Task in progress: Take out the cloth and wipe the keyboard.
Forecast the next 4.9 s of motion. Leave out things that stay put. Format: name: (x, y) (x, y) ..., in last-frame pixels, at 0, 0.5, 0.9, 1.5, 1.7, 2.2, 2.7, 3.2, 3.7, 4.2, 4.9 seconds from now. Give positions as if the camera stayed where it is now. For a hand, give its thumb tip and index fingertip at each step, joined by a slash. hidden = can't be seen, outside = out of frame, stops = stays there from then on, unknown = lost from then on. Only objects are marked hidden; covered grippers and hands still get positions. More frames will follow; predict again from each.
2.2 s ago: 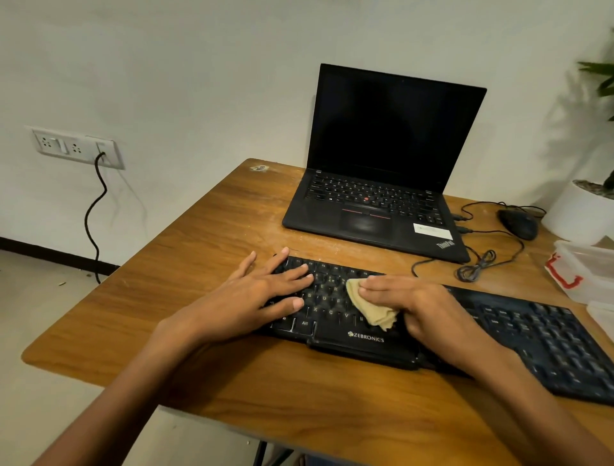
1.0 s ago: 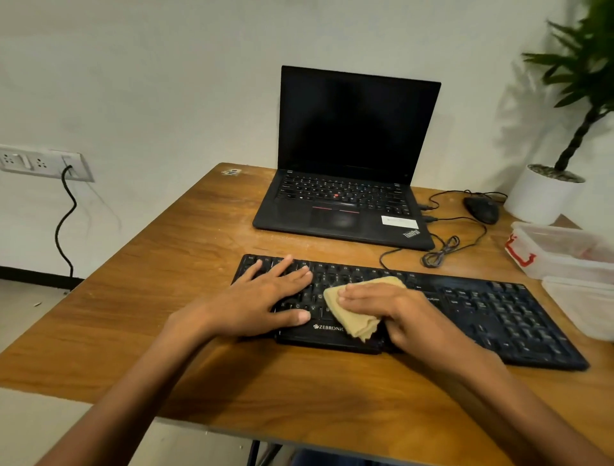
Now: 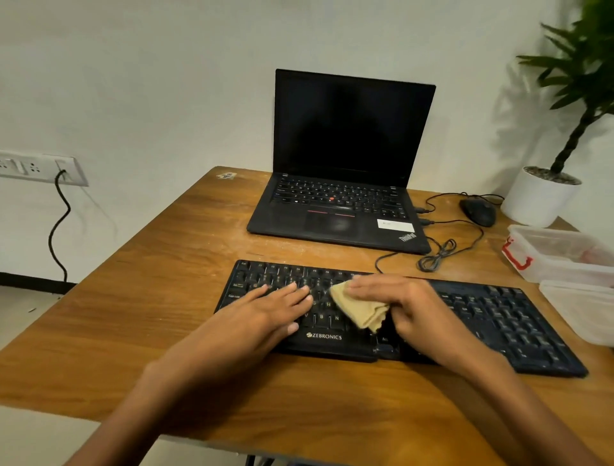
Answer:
yellow cloth: (360, 306) (378, 327) (377, 333) (391, 353) (354, 353) (401, 345) (359, 320) (389, 317) (400, 302) (393, 287) (385, 273)
left hand: (299, 326)/(321, 286) (300, 323)/(320, 290) (301, 324)/(319, 291) (312, 357)/(310, 327) (311, 351)/(307, 329) (311, 356)/(313, 327) (334, 332)/(326, 321) (333, 335)/(326, 318) (358, 323)/(343, 261) (361, 308)/(338, 258) (356, 307)/(338, 255)
right hand: (382, 304)/(345, 285) (396, 327)/(363, 304) (392, 336)/(361, 308) (400, 385)/(373, 341) (372, 387)/(334, 348) (415, 353)/(382, 328) (383, 336)/(351, 301) (390, 320)/(373, 301) (417, 306)/(383, 282) (403, 285)/(377, 271) (394, 271)/(371, 254)

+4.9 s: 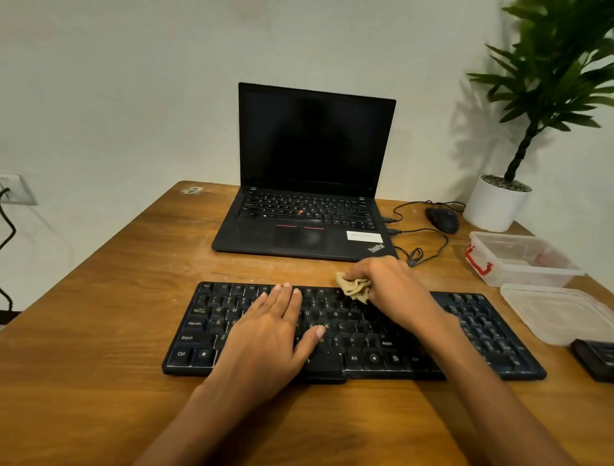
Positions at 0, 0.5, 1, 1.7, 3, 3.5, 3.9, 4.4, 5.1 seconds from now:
yellow cloth: (354, 286) (362, 299) (408, 313) (391, 345) (395, 354) (424, 313) (423, 289) (383, 299) (409, 324)
left hand: (323, 327)/(305, 272) (323, 329)/(305, 273) (320, 335)/(304, 273) (322, 334)/(304, 274) (344, 335)/(342, 283) (346, 331)/(347, 277) (365, 333)/(359, 281) (363, 322)/(350, 294) (395, 329)/(374, 280)
right hand: (363, 284)/(339, 268) (381, 303)/(352, 281) (417, 315)/(390, 298) (406, 351)/(374, 314) (405, 366)/(385, 333) (430, 308)/(409, 289) (427, 288)/(410, 272) (393, 298)/(371, 276) (420, 320)/(398, 294)

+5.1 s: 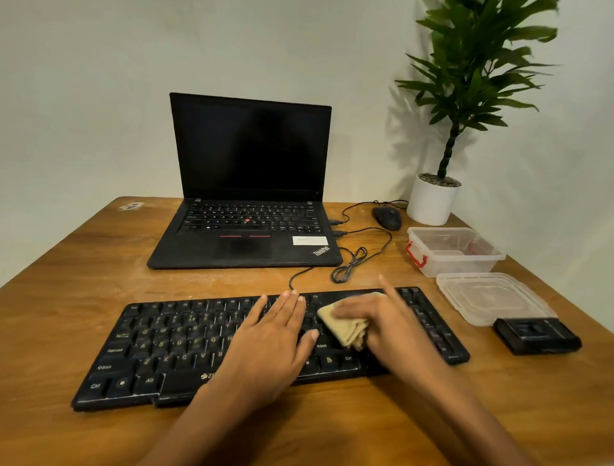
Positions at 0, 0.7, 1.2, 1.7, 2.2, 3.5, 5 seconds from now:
yellow cloth: (345, 323) (352, 345) (391, 336) (369, 325) (371, 360) (419, 328) (374, 307)
left hand: (325, 330)/(311, 284) (318, 333)/(312, 282) (319, 332)/(311, 282) (314, 337)/(312, 283) (352, 344)/(343, 288) (362, 334)/(350, 283) (368, 320)/(357, 280)
right hand: (356, 318)/(335, 295) (367, 337)/(338, 317) (396, 333)/(368, 320) (377, 320)/(351, 287) (381, 383)/(349, 342) (428, 352)/(408, 316) (395, 318)/(368, 297)

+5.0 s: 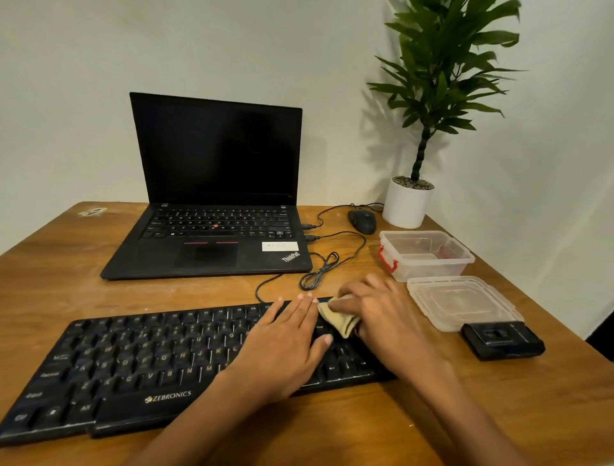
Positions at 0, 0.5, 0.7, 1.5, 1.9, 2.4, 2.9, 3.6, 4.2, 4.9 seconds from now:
yellow cloth: (340, 316) (386, 300) (365, 307) (402, 320) (400, 331) (411, 337) (405, 376) (368, 330) (384, 313) (402, 323)
left hand: (330, 331)/(322, 288) (325, 332)/(315, 290) (357, 324)/(340, 281) (370, 352)/(364, 303) (370, 356)/(362, 306) (369, 354)/(360, 304) (367, 354)/(359, 307) (365, 354)/(348, 294) (377, 354)/(357, 291) (380, 354)/(360, 291)
right hand: (361, 327)/(334, 305) (388, 295)/(369, 272) (374, 304)/(351, 278) (399, 322)/(375, 293) (405, 328)/(383, 299) (418, 336)/(391, 301) (399, 386)/(380, 345) (375, 332)/(354, 300) (394, 313)/(369, 293) (410, 326)/(387, 301)

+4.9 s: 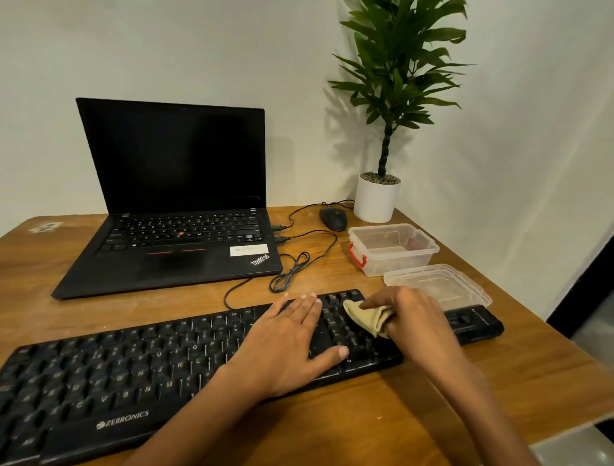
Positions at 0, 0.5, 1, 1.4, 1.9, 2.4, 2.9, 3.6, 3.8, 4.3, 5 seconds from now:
yellow cloth: (369, 317) (372, 367) (322, 329) (239, 328) (228, 327) (234, 333) (243, 335) (226, 358) (225, 361) (230, 358) (345, 274)
left hand: (347, 350)/(328, 290) (347, 349)/(324, 292) (281, 299)/(303, 288) (233, 301)/(258, 295) (221, 310)/(226, 302) (180, 321)/(184, 317) (209, 338)/(197, 273) (168, 372)/(185, 348) (161, 379)/(186, 360) (191, 364)/(206, 341) (322, 270)/(315, 261)
right hand: (378, 319)/(354, 297) (374, 369)/(349, 340) (319, 323)/(316, 290) (233, 304)/(235, 287) (243, 285)/(224, 297) (276, 300)/(268, 301) (266, 304)/(272, 290) (283, 355)/(270, 338) (284, 381)/(270, 365) (260, 352)/(272, 318) (380, 257)/(383, 247)

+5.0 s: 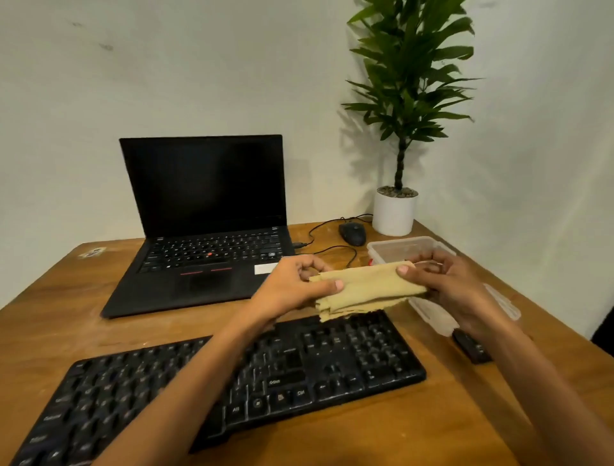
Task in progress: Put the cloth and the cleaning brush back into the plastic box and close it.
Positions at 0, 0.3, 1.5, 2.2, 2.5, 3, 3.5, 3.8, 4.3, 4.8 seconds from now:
yellow cloth: (366, 289) (420, 245) (411, 264) (421, 264) (421, 264) (421, 264) (421, 264) (421, 264) (421, 264) hidden
black cleaning brush: (472, 346) (472, 346) (472, 346) (472, 346) (472, 346) (498, 340) (492, 317) (456, 265) (418, 245) (412, 255)
left hand: (342, 286)/(335, 277) (390, 239)/(380, 228) (390, 251)/(381, 245) (420, 268)/(411, 259) (464, 311)/(442, 292) (493, 358)/(465, 317) (488, 331)/(464, 294) (448, 275)/(436, 251) (410, 252)/(399, 233) (405, 259)/(394, 242)
right hand: (399, 271)/(402, 261) (442, 225)/(449, 223) (425, 251)/(426, 246) (458, 258)/(457, 257) (482, 287)/(485, 283) (510, 319)/(508, 312) (505, 296)/(505, 292) (471, 244)/(468, 245) (434, 230)/(432, 230) (424, 236)/(422, 235)

